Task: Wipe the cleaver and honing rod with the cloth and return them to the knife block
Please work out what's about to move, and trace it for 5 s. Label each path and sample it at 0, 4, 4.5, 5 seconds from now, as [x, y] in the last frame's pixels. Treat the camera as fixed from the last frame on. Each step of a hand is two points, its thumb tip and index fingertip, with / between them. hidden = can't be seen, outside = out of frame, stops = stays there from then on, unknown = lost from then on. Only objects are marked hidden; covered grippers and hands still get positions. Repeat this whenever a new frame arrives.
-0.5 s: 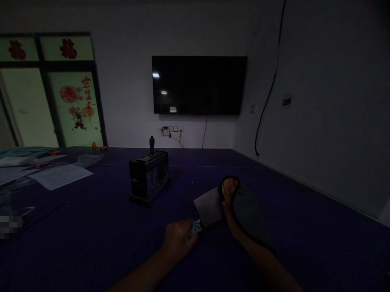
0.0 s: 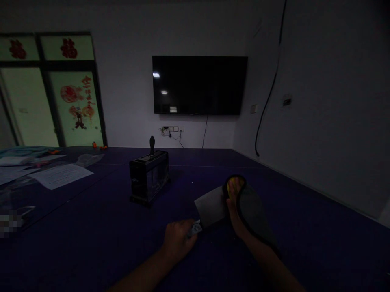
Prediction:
steel cleaver: [209, 208] [198, 184] stops
gray and yellow cloth: [250, 208] hidden [224, 221] [226, 221]
left hand: [192, 234]/[196, 227] [191, 218]/[192, 219] [195, 218]/[193, 223] [194, 218]/[192, 225]

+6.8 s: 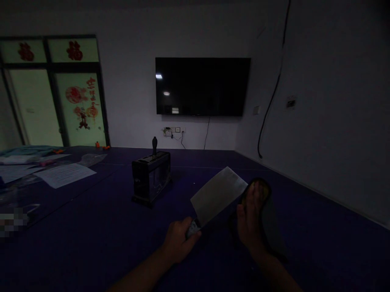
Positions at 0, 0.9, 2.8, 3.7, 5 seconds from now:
steel cleaver: [215, 199] [195, 184] [172, 128] [170, 133] [168, 137]
gray and yellow cloth: [266, 216] [235, 220] [235, 230] stops
left hand: [200, 232]/[194, 235] [193, 220]/[190, 228] [172, 108]/[162, 106] [174, 118]/[163, 112] [167, 120]/[161, 115]
right hand: [239, 205]/[251, 187] [207, 227]/[209, 204] [207, 231]/[197, 220] stops

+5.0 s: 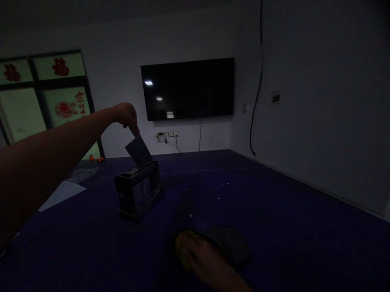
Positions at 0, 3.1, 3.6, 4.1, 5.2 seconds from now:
steel cleaver: [139, 151] [150, 156] stops
black-handled honing rod: hidden hidden [137, 153] [134, 133] [181, 221]
gray and yellow cloth: [216, 243] [214, 241] [214, 241] [216, 243] [194, 245]
right hand: [185, 251]/[176, 240] [185, 249]/[180, 249] [186, 250]/[181, 251] [184, 253]/[181, 255] [198, 226]/[193, 228]

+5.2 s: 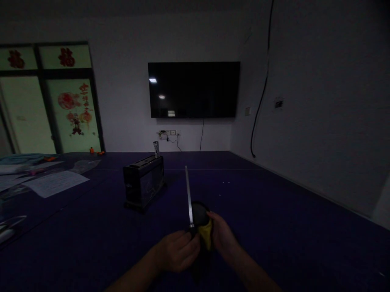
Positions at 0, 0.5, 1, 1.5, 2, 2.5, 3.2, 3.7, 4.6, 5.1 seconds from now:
black-handled honing rod: [190, 209] [205, 210] [201, 210] [208, 205] [204, 203] [203, 206] [202, 206] [202, 207] [209, 209] [210, 210]
gray and yellow cloth: [204, 230] [199, 227] [195, 224] [202, 232] [198, 228] [194, 227] [193, 228] [194, 229] [200, 222] [200, 227]
left hand: [195, 252]/[199, 249] [198, 264]/[200, 261] [197, 254]/[203, 252] [193, 235]/[195, 228] [201, 237]/[202, 233] [201, 237]/[198, 248] [202, 241]/[197, 253] [200, 244]/[198, 254] [204, 246]/[201, 251] [206, 248]/[201, 253]

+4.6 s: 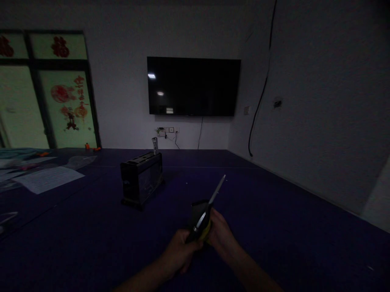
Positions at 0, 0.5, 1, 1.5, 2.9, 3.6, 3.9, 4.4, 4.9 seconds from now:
black-handled honing rod: [209, 206] [211, 207] [211, 207] [213, 209] [213, 225] [215, 226] [216, 226] [217, 228] [219, 231]
gray and yellow cloth: [200, 219] [201, 224] [203, 223] [206, 222] [222, 222] [225, 222] [226, 222] stops
left hand: [205, 243]/[201, 248] [206, 245]/[201, 249] [208, 244]/[202, 249] [208, 245]/[201, 250] [209, 254]/[197, 258] [209, 256]/[196, 262] [207, 256]/[195, 262] [205, 259]/[195, 262] [207, 260]/[195, 263]
right hand: [206, 208]/[202, 211] [208, 204]/[205, 208] [209, 203]/[206, 207] [213, 200]/[210, 204] [233, 193]/[232, 196] [237, 194]/[237, 196] [238, 194]/[238, 196] [242, 194]/[240, 198] [247, 198]/[245, 200]

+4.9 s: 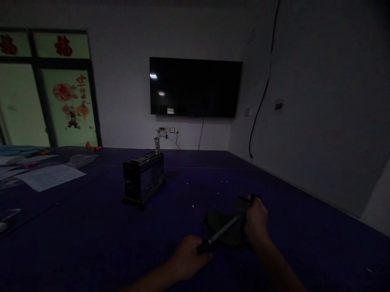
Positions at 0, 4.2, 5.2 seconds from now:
black-handled honing rod: [222, 230] [220, 215] [220, 230]
gray and yellow cloth: [232, 224] [213, 230] hidden
left hand: [211, 259]/[199, 261] [208, 251]/[207, 257] [214, 258]/[202, 260]
right hand: [250, 198]/[248, 200] [221, 199]/[213, 211] unknown

